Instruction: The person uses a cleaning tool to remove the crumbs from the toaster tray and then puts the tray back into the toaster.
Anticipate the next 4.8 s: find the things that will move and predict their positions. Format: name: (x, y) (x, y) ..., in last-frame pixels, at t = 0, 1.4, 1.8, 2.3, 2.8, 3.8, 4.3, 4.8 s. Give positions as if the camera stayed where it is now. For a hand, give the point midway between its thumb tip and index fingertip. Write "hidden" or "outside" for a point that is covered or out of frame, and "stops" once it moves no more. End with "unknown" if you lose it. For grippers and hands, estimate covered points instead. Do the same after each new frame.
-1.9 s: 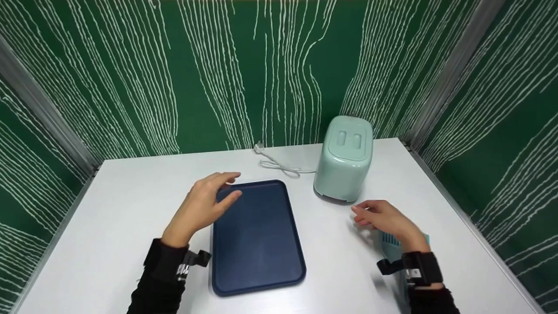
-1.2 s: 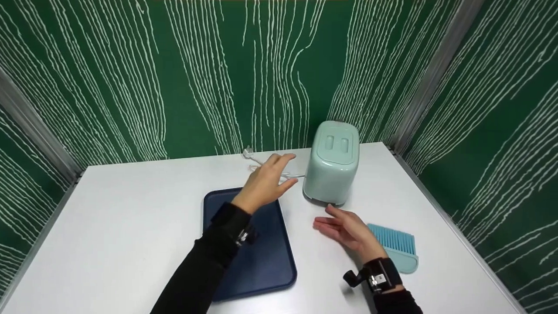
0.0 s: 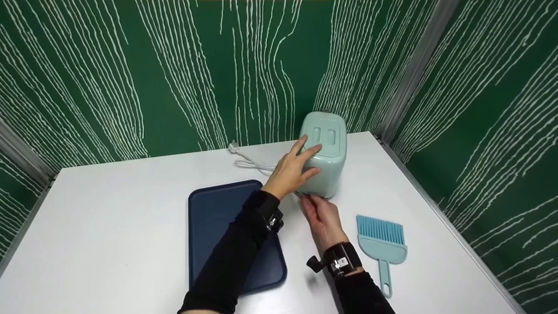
metal toaster crumb tray: hidden (305, 198) (306, 198) (307, 200) (307, 202) (308, 205) (308, 207) (309, 210)
right hand: (321, 191) (321, 196) (322, 197) (322, 203) (324, 200) (320, 203) (320, 209) (317, 212)

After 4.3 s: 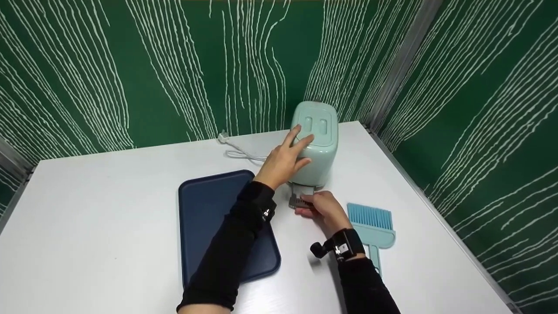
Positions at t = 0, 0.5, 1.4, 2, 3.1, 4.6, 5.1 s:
metal toaster crumb tray: (301, 195) (301, 198) (302, 202) (303, 203) (304, 208) (305, 217) (305, 216)
right hand: (312, 197) (310, 200) (311, 208) (312, 210) (312, 218) (315, 233) (313, 233)

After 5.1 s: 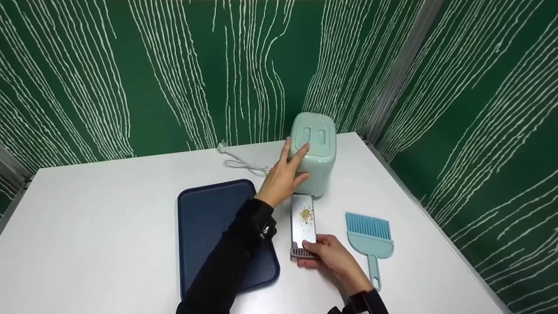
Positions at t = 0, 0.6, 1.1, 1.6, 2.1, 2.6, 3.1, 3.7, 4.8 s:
metal toaster crumb tray: (303, 225) (299, 221) (288, 208) (268, 197) (248, 197) (232, 205) (226, 209) (221, 210) (212, 215)
left hand: (319, 158) (296, 166) (267, 198) (258, 214) (251, 220) (246, 220) (238, 220) (228, 222) (218, 226)
right hand: (311, 242) (308, 237) (296, 226) (277, 217) (257, 216) (241, 226) (234, 229) (241, 229) (376, 244)

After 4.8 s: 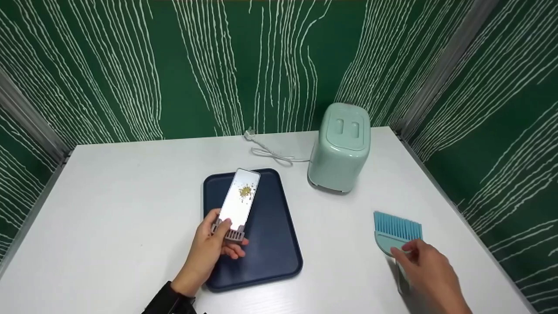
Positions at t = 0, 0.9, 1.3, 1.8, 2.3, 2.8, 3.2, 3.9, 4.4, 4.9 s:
metal toaster crumb tray: (238, 203) (240, 206) (240, 205) (240, 205) (239, 205) (237, 205) (239, 208) (240, 216) (223, 236) (218, 231)
light blue hand brush: (398, 240) (405, 243) (404, 243) (406, 243) (407, 237) (410, 224) (375, 203) (283, 191) (248, 206) (249, 209)
left hand: (243, 215) (245, 215) (245, 216) (245, 216) (244, 216) (242, 215) (242, 216) (245, 227) stops
right hand: (407, 248) (423, 265) (425, 267) (427, 264) (433, 257) (425, 240) (390, 213) (304, 201) (277, 214) (277, 216)

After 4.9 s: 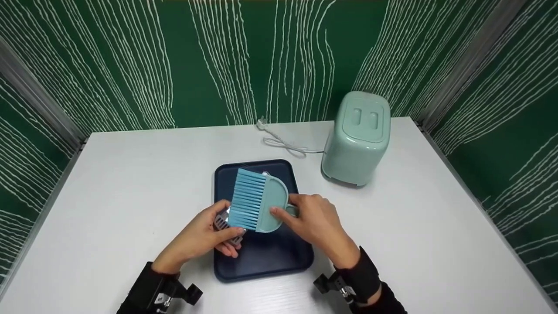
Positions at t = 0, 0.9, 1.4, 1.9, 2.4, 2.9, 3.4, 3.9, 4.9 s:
metal toaster crumb tray: (228, 223) (241, 207) (243, 207) (241, 211) (225, 223) (228, 209) (231, 206) stops
light blue hand brush: (261, 202) (280, 190) (292, 180) (278, 181) (258, 202) (261, 205) (269, 198) (280, 192) (279, 178)
left hand: (254, 220) (249, 218) (249, 218) (250, 219) (250, 218) (244, 218) (239, 217) (238, 219) (240, 222)
right hand: (289, 210) (312, 201) (322, 193) (304, 191) (287, 210) (290, 212) (303, 208) (311, 202) (307, 191)

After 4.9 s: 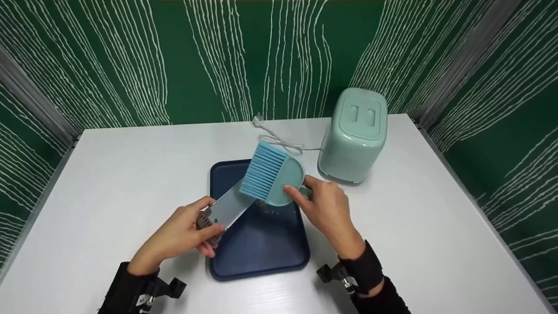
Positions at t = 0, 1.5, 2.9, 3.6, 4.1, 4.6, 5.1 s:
metal toaster crumb tray: (229, 207) (230, 205) (230, 203) (232, 201) (232, 200) (229, 198) (227, 193)
light blue hand brush: (276, 176) (281, 178) (286, 176) (288, 173) (284, 177) (276, 186) (270, 201)
left hand: (236, 221) (237, 219) (235, 219) (235, 218) (236, 217) (235, 213) (232, 209)
right hand: (303, 189) (308, 190) (314, 190) (319, 188) (314, 191) (311, 197) (301, 208)

